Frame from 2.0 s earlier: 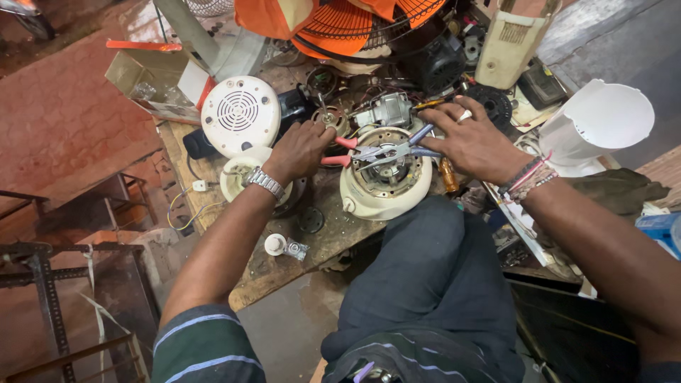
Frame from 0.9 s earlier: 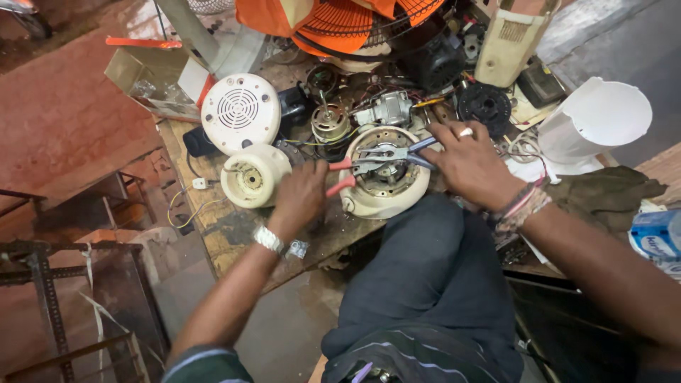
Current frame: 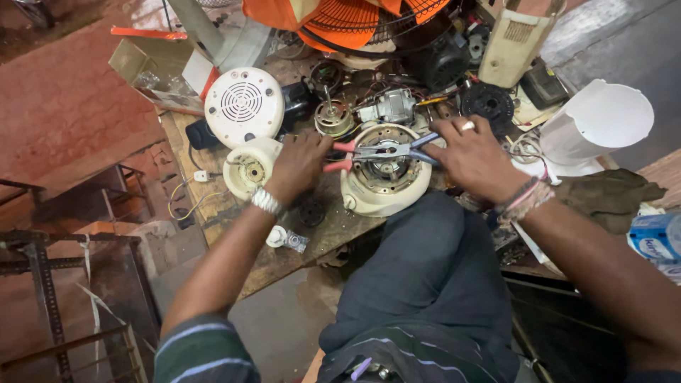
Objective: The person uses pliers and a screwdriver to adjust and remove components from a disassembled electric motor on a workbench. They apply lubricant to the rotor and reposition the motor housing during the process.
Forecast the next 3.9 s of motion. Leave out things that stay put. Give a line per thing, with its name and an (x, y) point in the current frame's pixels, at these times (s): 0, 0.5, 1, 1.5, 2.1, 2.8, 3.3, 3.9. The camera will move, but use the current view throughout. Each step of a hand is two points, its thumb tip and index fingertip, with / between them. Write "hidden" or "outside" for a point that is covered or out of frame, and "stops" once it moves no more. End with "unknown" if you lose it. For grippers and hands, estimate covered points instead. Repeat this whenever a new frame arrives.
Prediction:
red-handled pliers: (352, 156) (367, 190) (351, 159) (353, 176) (380, 199) (384, 209) (324, 204) (329, 199)
blue-handled long-nose pliers: (409, 150) (403, 166) (410, 156) (409, 158) (405, 164) (459, 159) (428, 209) (431, 210)
left hand: (327, 162)/(325, 144) (360, 230)/(339, 212) (331, 166)/(326, 144) (328, 192)/(322, 170) (396, 250)/(360, 213) (360, 234)/(361, 228) (322, 216)/(312, 221) (389, 155)/(387, 140)
right hand: (443, 158)/(424, 144) (426, 190)/(427, 183) (446, 172)/(433, 162) (439, 175)/(429, 159) (433, 191)/(428, 177) (450, 188)/(455, 160) (412, 232)/(410, 223) (411, 230)/(409, 224)

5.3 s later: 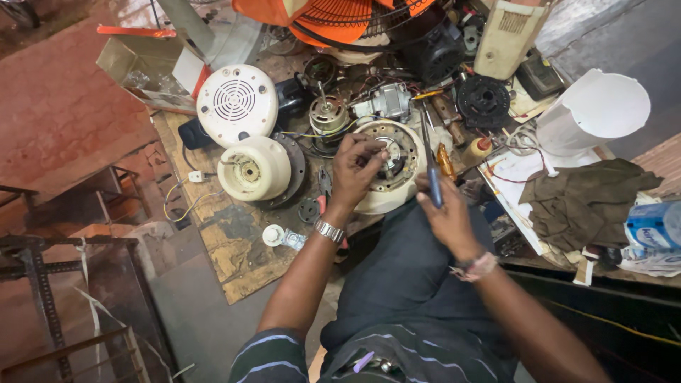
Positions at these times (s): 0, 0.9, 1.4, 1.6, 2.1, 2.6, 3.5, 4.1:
red-handled pliers: (327, 197) (327, 197) (327, 197) (327, 197) (327, 197) (322, 198) (334, 175) (351, 160)
blue-handled long-nose pliers: (431, 166) (438, 152) (438, 151) (437, 151) (437, 164) (428, 163) (433, 167) (440, 144)
left hand: (385, 154)/(383, 146) (387, 156)/(381, 151) (384, 157)/(383, 149) (383, 157)/(383, 145) (350, 236)/(324, 220) (339, 223)/(321, 204) (316, 191)/(323, 168) (337, 171)/(325, 165)
right hand: (418, 193)/(419, 177) (416, 167)/(422, 152) (416, 166)/(422, 152) (415, 165)/(422, 152) (419, 182)/(425, 168) (412, 181)/(418, 168) (418, 183)/(422, 170) (464, 172)/(455, 146)

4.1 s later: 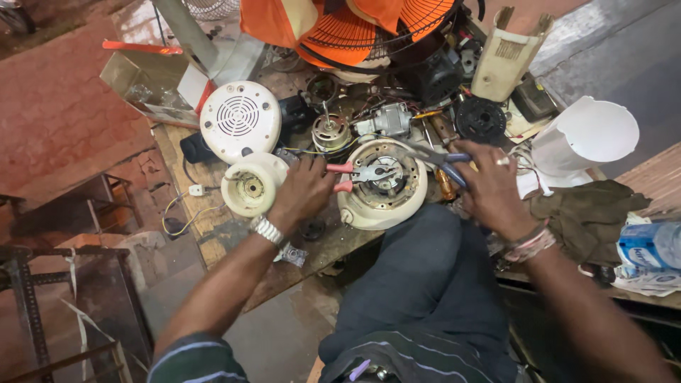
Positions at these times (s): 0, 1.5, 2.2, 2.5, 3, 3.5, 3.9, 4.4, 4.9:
red-handled pliers: (352, 177) (351, 162) stops
blue-handled long-nose pliers: (438, 161) (419, 161) (402, 161) (403, 163) (406, 171) (404, 161) (402, 185) (403, 160) (404, 188)
left hand: (337, 185)/(325, 179) (341, 165)/(335, 148) (334, 158)/(331, 149) (334, 160)/(331, 149) (336, 162)/(334, 149) (333, 159)/(329, 152) (336, 167)/(328, 156) (333, 163)/(325, 157) (338, 174)/(328, 160)
right hand: (461, 188)/(453, 163) (456, 176)/(432, 155) (446, 155)/(416, 149) (439, 157)/(418, 154) (442, 182)/(429, 166) (441, 153)/(417, 148) (430, 213)/(431, 203) (442, 152)/(416, 148) (431, 215)/(429, 200)

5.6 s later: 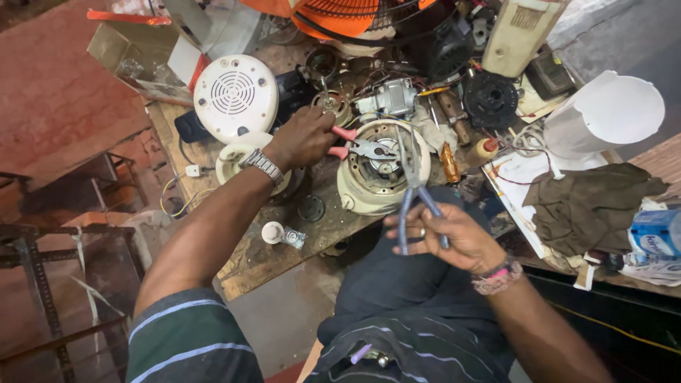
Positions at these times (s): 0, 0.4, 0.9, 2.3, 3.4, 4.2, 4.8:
blue-handled long-nose pliers: (413, 186) (395, 180) (400, 178) (376, 177) (378, 172) (381, 174) (396, 169)
right hand: (427, 215)/(409, 218) (415, 204)/(395, 211) (414, 183)/(415, 209) (374, 191)/(361, 205) (377, 189)/(364, 201) (380, 192)/(365, 202) (419, 184)/(404, 205)

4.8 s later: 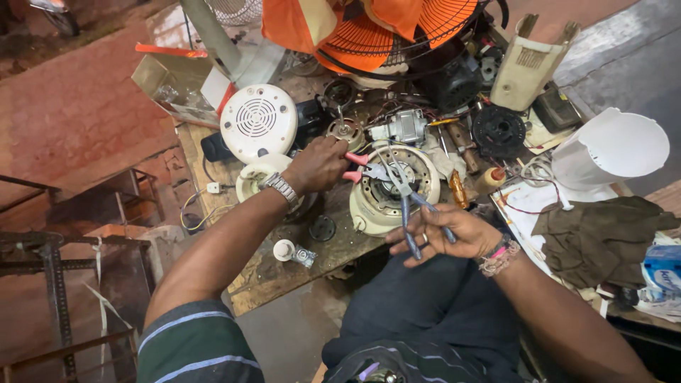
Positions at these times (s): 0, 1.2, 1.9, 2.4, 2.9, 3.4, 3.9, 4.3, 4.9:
blue-handled long-nose pliers: (406, 194) (412, 195) (387, 195) (409, 194) (406, 193) (384, 193) (385, 193) (414, 196) (409, 228)
right hand: (428, 209)/(413, 229) (432, 205)/(424, 229) (381, 216)/(372, 229) (426, 203)/(421, 227) (430, 205)/(417, 223) (375, 206)/(363, 209) (380, 209)/(372, 216) (432, 204)/(418, 225) (423, 256)/(404, 265)

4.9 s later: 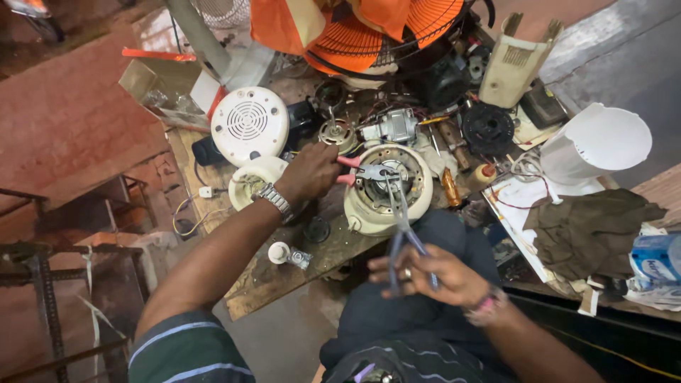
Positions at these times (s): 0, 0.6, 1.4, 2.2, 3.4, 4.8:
red-handled pliers: (355, 171) (361, 191) (359, 146) (352, 168) (351, 165) (355, 174)
blue-handled long-nose pliers: (403, 227) (451, 197) (408, 248) (423, 222) (401, 186) (394, 191)
left hand: (348, 181)/(334, 170) (349, 206)/(334, 210) (332, 161)/(338, 160) (345, 181)/(328, 171) (340, 171)/(331, 156) (346, 188)/(329, 181)
right hand: (418, 254)/(400, 263) (451, 223)/(460, 209) (409, 265)/(414, 261) (443, 248)/(422, 257) (425, 190)/(411, 211) (414, 201)/(399, 220)

